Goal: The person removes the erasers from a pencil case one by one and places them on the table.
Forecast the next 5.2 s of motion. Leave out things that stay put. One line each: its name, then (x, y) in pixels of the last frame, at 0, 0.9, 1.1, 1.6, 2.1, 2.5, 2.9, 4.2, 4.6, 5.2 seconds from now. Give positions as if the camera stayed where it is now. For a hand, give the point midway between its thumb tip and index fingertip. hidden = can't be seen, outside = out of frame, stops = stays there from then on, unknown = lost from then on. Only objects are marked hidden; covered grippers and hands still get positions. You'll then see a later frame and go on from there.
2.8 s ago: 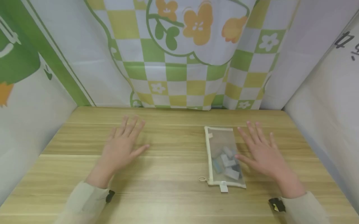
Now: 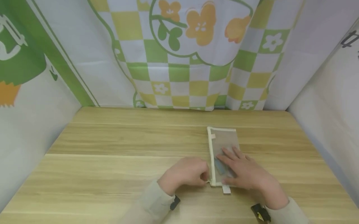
left hand: (198, 180) (199, 175) (199, 175) (198, 171) (199, 171) (198, 168) (199, 165) (199, 159) (200, 157) (197, 146)

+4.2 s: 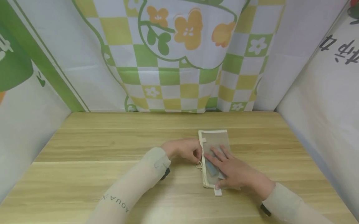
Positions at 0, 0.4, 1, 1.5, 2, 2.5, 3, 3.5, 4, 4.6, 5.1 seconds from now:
left hand: (191, 160) (192, 158) (189, 148) (188, 139) (187, 133) (186, 130) (187, 135) (190, 138) stops
right hand: (205, 168) (205, 168) (204, 168) (204, 169) (204, 170) (204, 170) (203, 171) (201, 178) (200, 167) (205, 152) (212, 147)

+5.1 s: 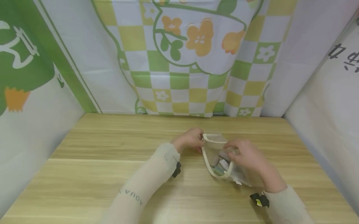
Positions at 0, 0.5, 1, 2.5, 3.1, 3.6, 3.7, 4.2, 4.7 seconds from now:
mesh zipper pencil case: (221, 158) (224, 158) (225, 158) (229, 160) stops
teal eraser: (219, 170) (219, 170) (219, 170) (219, 170) (219, 170) (219, 170) (231, 171) (229, 171) (229, 170)
left hand: (198, 143) (201, 146) (201, 151) (214, 157) (220, 167) (222, 170) (222, 171) (221, 174) (220, 175)
right hand: (220, 150) (222, 149) (227, 150) (227, 152) (226, 154) stops

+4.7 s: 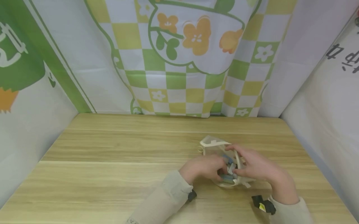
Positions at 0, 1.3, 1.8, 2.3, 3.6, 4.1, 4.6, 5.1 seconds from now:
teal eraser: (227, 177) (225, 175) (220, 168) (215, 163) (195, 158) (185, 156) (177, 157) (170, 156)
left hand: (217, 177) (214, 172) (209, 168) (204, 163) (187, 159) (177, 157) (171, 158) (165, 156)

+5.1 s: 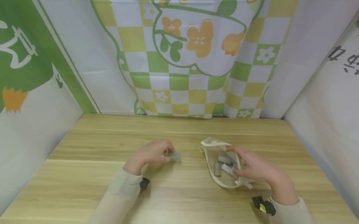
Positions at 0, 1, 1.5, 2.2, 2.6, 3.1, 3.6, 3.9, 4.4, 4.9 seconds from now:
left hand: (168, 156) (162, 157) (161, 157) (162, 157) (163, 158) (168, 154) (171, 155) (175, 154) (184, 154) (195, 159)

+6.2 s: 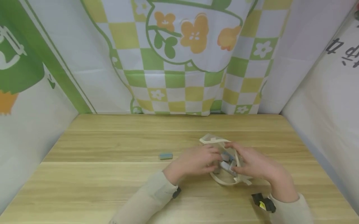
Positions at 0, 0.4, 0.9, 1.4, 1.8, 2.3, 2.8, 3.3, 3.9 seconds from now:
left hand: (213, 162) (214, 165) (213, 167) (213, 168) stops

